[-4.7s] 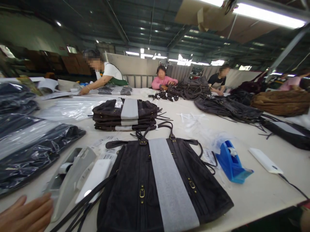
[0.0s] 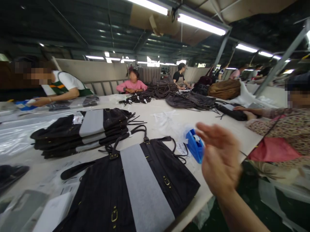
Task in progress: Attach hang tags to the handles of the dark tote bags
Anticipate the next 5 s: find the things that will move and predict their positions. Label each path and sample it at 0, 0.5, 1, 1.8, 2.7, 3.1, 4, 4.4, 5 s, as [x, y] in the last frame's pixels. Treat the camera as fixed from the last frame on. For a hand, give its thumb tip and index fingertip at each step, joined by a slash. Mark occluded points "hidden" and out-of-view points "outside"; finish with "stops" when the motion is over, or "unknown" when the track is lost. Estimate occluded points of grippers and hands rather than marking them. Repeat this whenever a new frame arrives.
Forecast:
gray barcode hang tag: hidden hidden hidden hidden hidden hidden hidden [109, 212] [135, 205]
right hand: [204, 149]/[208, 131] [184, 149]/[182, 147] [178, 149]/[178, 150] [126, 196]/[121, 187] [128, 193]/[123, 186] [125, 195]/[120, 187] [125, 184]/[123, 180] [106, 164]/[105, 166] [127, 171]/[128, 177]

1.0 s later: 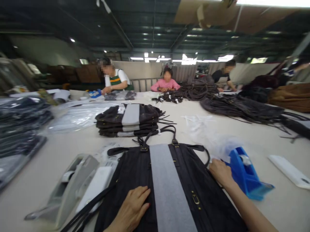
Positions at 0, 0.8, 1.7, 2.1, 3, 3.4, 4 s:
gray barcode hang tag: hidden hidden hidden hidden hidden [143, 205] [162, 208]
left hand: [146, 205]/[151, 192] [104, 147]/[107, 145] unknown
right hand: [212, 163]/[212, 165] [150, 191]/[147, 181] [152, 188]/[148, 180] [150, 190]/[147, 180] [152, 180]/[150, 175] [144, 159]/[142, 159] [157, 169]/[157, 175]

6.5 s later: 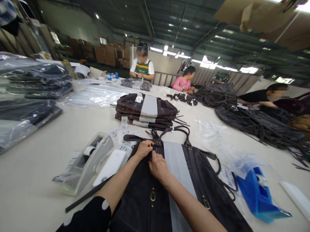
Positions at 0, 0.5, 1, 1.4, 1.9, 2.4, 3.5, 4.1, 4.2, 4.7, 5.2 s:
gray barcode hang tag: hidden [154, 169] [153, 170] [156, 162] [157, 160] [157, 157] [157, 160] stops
right hand: [152, 160]/[151, 153] [154, 159]/[152, 159] [156, 159]/[154, 160] [158, 154]/[157, 153] [158, 150]/[157, 150] [159, 148]/[159, 147] [157, 148]/[156, 149] [156, 150]/[156, 151] stops

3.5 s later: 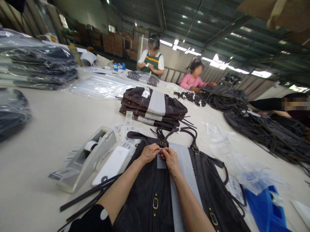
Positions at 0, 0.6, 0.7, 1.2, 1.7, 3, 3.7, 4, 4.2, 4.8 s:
gray barcode hang tag: [161, 162] [160, 162] [160, 162] [161, 163] [160, 163] [160, 163] [160, 162] [160, 158] [161, 159] [162, 152]
left hand: [159, 150]/[161, 153] [158, 151]/[160, 154] [158, 151]/[160, 154] [158, 152]/[160, 154] [158, 152]/[159, 155] [160, 152]/[160, 154] [158, 152]/[161, 150] [156, 147]/[161, 142] [164, 145]/[163, 142] [166, 139]/[164, 134]
right hand: [163, 150]/[162, 151] [162, 151]/[160, 152] [162, 151]/[160, 152] [161, 151]/[160, 152] [161, 152]/[160, 153] [162, 151]/[161, 153] [162, 153]/[161, 150] [164, 168]/[161, 160] [165, 170]/[160, 164] [166, 169]/[161, 164]

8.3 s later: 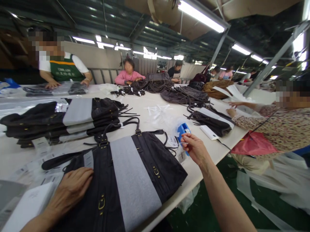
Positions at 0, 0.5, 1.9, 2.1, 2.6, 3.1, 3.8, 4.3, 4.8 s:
white hang tag with red print: [182, 155] [133, 157] [118, 175] [122, 173] [128, 167] [124, 184] [121, 188] [114, 187] [103, 161]
left hand: [92, 174]/[98, 170] [133, 159]/[136, 154] [114, 163]/[111, 166] [113, 164]/[110, 166] [104, 160]/[102, 163] [102, 153]/[98, 156] [106, 158]/[103, 161] [106, 168]/[105, 171] [95, 152]/[98, 151]
right hand: [184, 137]/[184, 136] [135, 147]/[137, 145] [121, 176]/[124, 161] [127, 172]/[126, 161] [134, 166]/[132, 158] [124, 178]/[125, 176] [122, 190]/[122, 184] [99, 181]/[101, 161] [98, 156]/[102, 159]

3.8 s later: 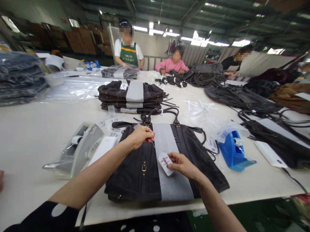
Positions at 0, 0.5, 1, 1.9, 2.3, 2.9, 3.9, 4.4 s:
white hang tag with red print: [166, 164] [162, 161] [150, 136] [154, 140] [152, 140] [152, 140] stops
left hand: [158, 135]/[155, 137] [157, 143]/[157, 145] [144, 127]/[147, 127] [145, 121]/[148, 120] [144, 121]/[149, 121] [146, 123]/[146, 123] stops
right hand: [167, 166]/[165, 161] [152, 150]/[153, 136] [148, 131]/[149, 135] [149, 123]/[149, 125] stops

